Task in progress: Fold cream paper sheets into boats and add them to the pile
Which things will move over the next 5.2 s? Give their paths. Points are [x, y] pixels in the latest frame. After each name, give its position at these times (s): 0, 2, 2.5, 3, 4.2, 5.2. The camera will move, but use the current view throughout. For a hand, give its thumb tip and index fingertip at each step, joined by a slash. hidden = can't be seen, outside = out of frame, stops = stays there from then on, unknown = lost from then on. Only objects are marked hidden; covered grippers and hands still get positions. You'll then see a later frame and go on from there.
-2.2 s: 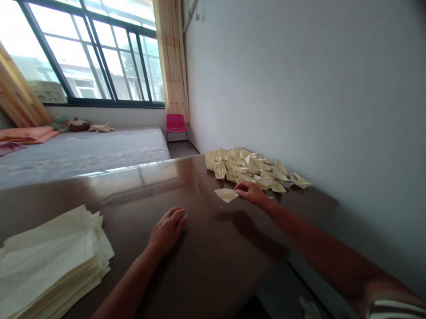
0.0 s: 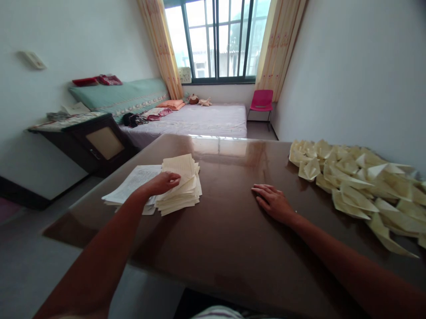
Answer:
cream paper sheet: [178, 170] [248, 188] [249, 192] [250, 183] [246, 185] [244, 180]
right hand: [258, 198]/[252, 190] [263, 202]/[262, 202] [265, 204]/[262, 203] [262, 188]/[264, 191] [258, 182]/[255, 182] [247, 195]/[242, 185]

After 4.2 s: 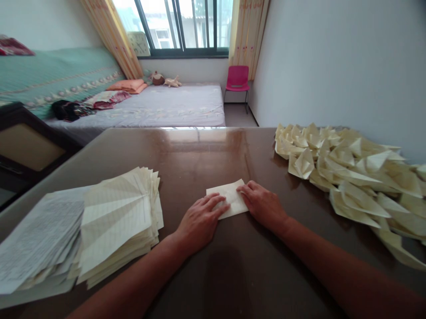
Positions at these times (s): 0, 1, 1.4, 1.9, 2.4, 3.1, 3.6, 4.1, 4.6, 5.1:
left hand: [218, 215]/[230, 208] [219, 216]/[226, 206] [218, 214]/[223, 208] [221, 216]/[226, 206] [224, 222]/[227, 217] [218, 212]/[224, 206] [218, 212]/[221, 208] [223, 219]/[229, 210] [222, 225]/[228, 213] [215, 225]/[220, 215]
right hand: [243, 194]/[239, 191] [230, 218]/[222, 201] [239, 208]/[229, 206] [241, 219]/[238, 217] [244, 214]/[239, 216] [236, 198]/[240, 203] [236, 197]/[242, 201] [235, 196]/[240, 199] [227, 227]/[223, 207] [233, 238]/[237, 207]

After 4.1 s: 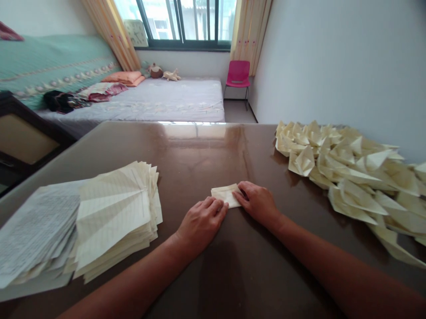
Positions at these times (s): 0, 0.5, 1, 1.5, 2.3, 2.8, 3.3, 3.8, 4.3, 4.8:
cream paper sheet: [226, 196] [227, 193] [227, 196] [227, 197] [229, 196] [236, 195] [226, 194] [229, 197] [226, 196] [226, 195]
left hand: [223, 215]/[229, 206] [222, 221]/[228, 209] [214, 220]/[220, 210] [211, 210]/[211, 212] [219, 208]/[224, 196] [215, 203]/[224, 192] [220, 207]/[224, 202] [222, 219]/[229, 215] [222, 221]/[227, 218] [223, 221]/[226, 218]
right hand: [235, 192]/[240, 195] [227, 223]/[223, 202] [233, 234]/[237, 203] [237, 207]/[240, 197] [243, 196]/[246, 173] [245, 184]/[244, 175] [237, 225]/[231, 196] [245, 215]/[240, 213] [239, 200]/[246, 204] [237, 199]/[245, 202]

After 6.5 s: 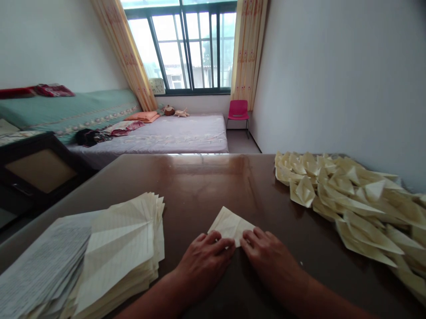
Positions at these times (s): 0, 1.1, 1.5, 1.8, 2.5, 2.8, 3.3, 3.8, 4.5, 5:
left hand: [231, 259]/[237, 251] [222, 250]/[228, 242] [229, 253]/[231, 255] [226, 244]/[225, 245] [228, 243]/[232, 231] [228, 243]/[232, 231] [229, 245]/[234, 236] [233, 264]/[238, 248] [237, 274]/[245, 252] [235, 270]/[244, 253]
right hand: [252, 248]/[244, 246] [244, 234]/[236, 228] [244, 242]/[238, 244] [242, 251]/[241, 247] [240, 246]/[244, 250] [239, 246]/[244, 249] [240, 246]/[244, 249] [239, 248]/[239, 244] [253, 246]/[232, 234] [251, 232]/[234, 219]

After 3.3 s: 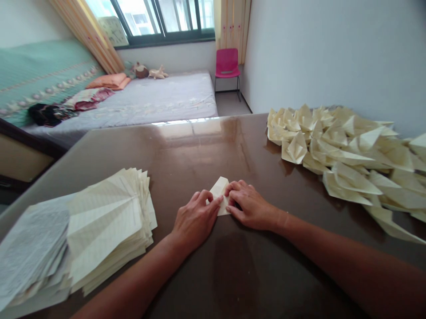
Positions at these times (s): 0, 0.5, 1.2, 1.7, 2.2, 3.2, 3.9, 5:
cream paper sheet: [220, 194] [213, 197] [214, 198] [216, 198] [220, 195] [230, 206] [225, 208] [220, 203]
left hand: [218, 208]/[223, 200] [223, 223]/[227, 209] [227, 230]/[234, 212] [225, 227]/[233, 213] [219, 215]/[228, 207] [218, 214]/[223, 199] [223, 229]/[219, 204] [215, 215]/[220, 205]
right hand: [229, 208]/[232, 209] [228, 210]/[228, 206] [241, 206]/[220, 199] [240, 194]/[223, 185] [230, 200]/[227, 193] [236, 194]/[230, 193] [231, 205]/[222, 198] [232, 211]/[223, 202]

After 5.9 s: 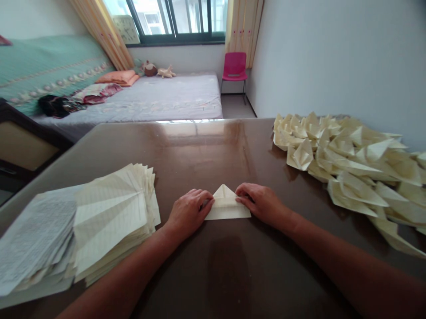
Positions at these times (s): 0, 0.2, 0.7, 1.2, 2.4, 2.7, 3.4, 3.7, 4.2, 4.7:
cream paper sheet: [226, 204] [227, 204] [230, 203] [229, 202] [227, 205] [228, 207] [236, 190] [226, 205] [222, 202] [234, 202]
left hand: [212, 200]/[211, 203] [213, 200]/[211, 202] [219, 213]/[229, 202] [222, 219]/[229, 207] [212, 210]/[213, 210] [212, 211]/[213, 209] [219, 213]/[224, 199] [218, 218]/[224, 214] [215, 209]/[221, 202] [226, 218]/[235, 207]
right hand: [238, 198]/[238, 198] [238, 196]/[240, 199] [237, 196]/[240, 197] [239, 195]/[240, 196] [237, 201]/[240, 198] [239, 205]/[243, 202] [247, 199]/[240, 193] [232, 224]/[218, 216] [233, 208]/[227, 204] [257, 209]/[248, 196]

